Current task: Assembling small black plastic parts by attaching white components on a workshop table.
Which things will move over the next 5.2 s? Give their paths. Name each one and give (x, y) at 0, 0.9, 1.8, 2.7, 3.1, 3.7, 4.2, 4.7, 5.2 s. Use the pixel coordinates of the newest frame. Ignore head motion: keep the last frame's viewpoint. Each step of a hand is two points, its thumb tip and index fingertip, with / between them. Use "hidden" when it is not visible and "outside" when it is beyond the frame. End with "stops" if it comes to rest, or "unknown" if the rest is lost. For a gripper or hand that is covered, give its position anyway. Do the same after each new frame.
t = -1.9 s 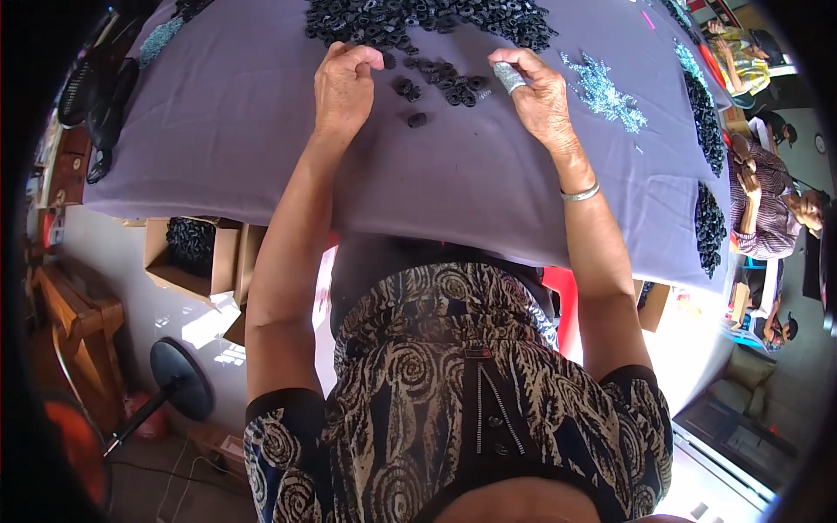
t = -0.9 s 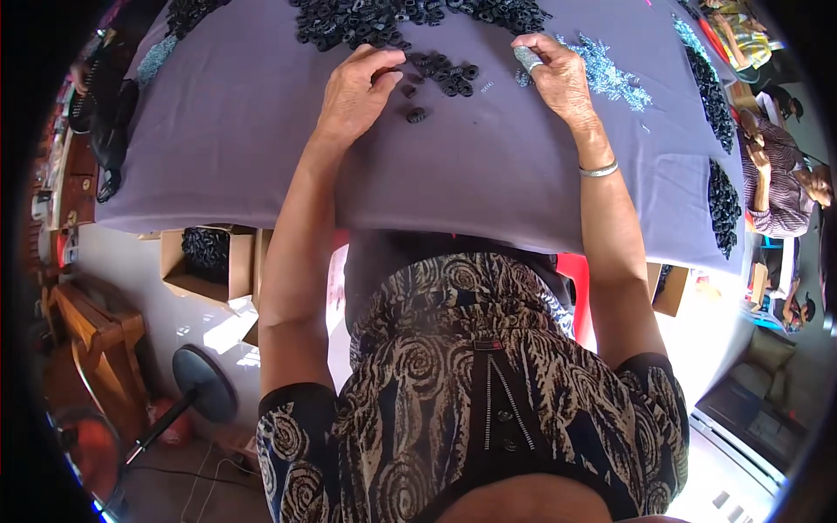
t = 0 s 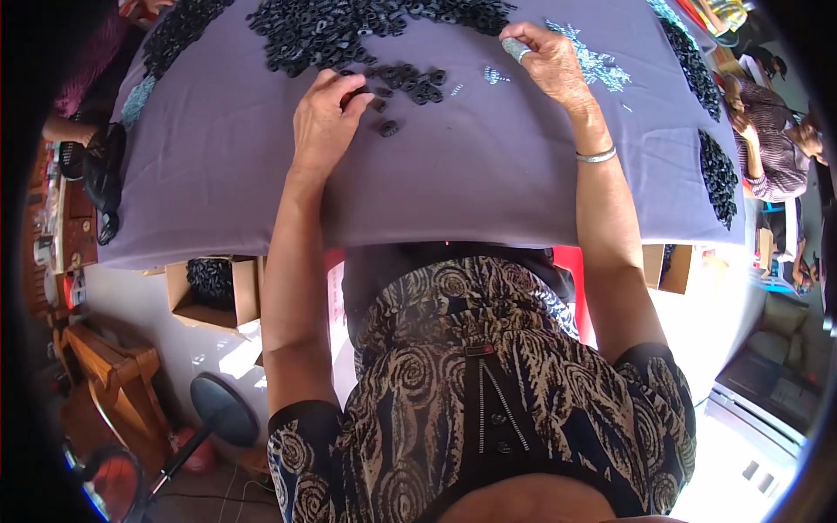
small black plastic part: (351, 94) (375, 79) (383, 81) (402, 87) (410, 93) (404, 84) (346, 59) (356, 61) (365, 64)
small silvery-white spring: hidden hidden (463, 64) (414, 81) (412, 86) (406, 83) hidden hidden hidden
left hand: (368, 94)/(363, 81) (380, 86)/(384, 69) (372, 81)/(382, 66) (407, 96)/(409, 77) (412, 103)/(411, 84) (404, 97)/(400, 79) (346, 65)/(347, 49) (352, 67)/(352, 53) (367, 72)/(367, 59)
right hand: (514, 46)/(507, 36) (503, 70)/(495, 62) (483, 66)/(468, 57) (429, 78)/(422, 75) (428, 86)/(420, 76) (430, 83)/(410, 65) (453, 76)/(431, 62) (412, 109)/(382, 104) (452, 84)/(434, 71)

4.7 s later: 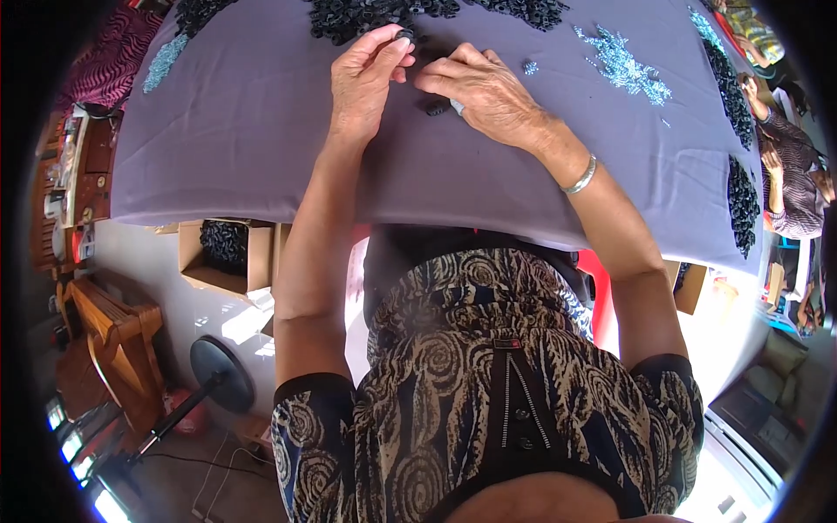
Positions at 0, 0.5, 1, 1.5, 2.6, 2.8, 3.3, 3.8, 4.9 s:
small black plastic part: (405, 37) (415, 41) (425, 53) (425, 54) (432, 55) (428, 52) (418, 47) (421, 49) (449, 61)
left hand: (402, 42)/(402, 29) (416, 49)/(417, 36) (424, 60)/(426, 48) (425, 59)/(425, 47) (432, 60)/(434, 47) (429, 58)/(432, 46) (420, 52)/(422, 42) (421, 54)/(422, 43) (448, 65)/(453, 52)
right hand: (457, 93)/(428, 83) (500, 73)/(484, 58) (494, 64)/(472, 48) (503, 53)/(487, 39) (466, 59)/(459, 53) (481, 54)/(475, 45) (534, 89)/(510, 80) (493, 61)/(475, 50) (476, 47)/(463, 44)

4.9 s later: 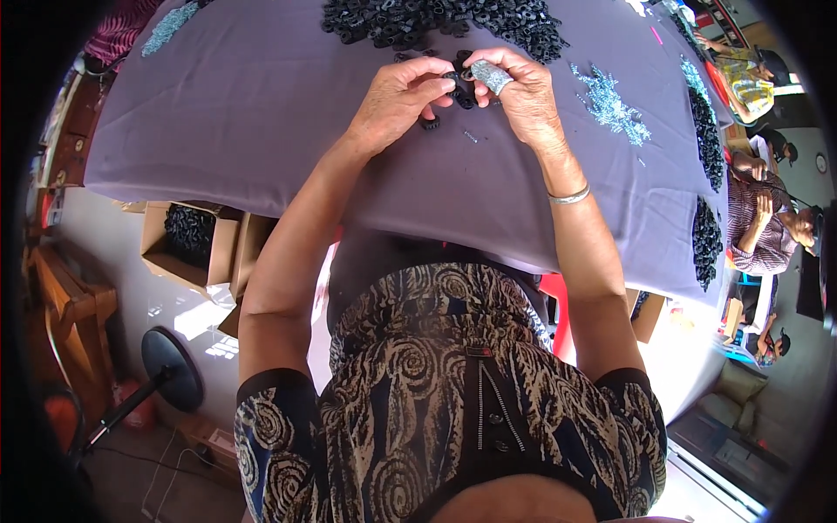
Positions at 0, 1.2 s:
right hand: (480, 68)/(467, 63) (462, 73)/(457, 59)

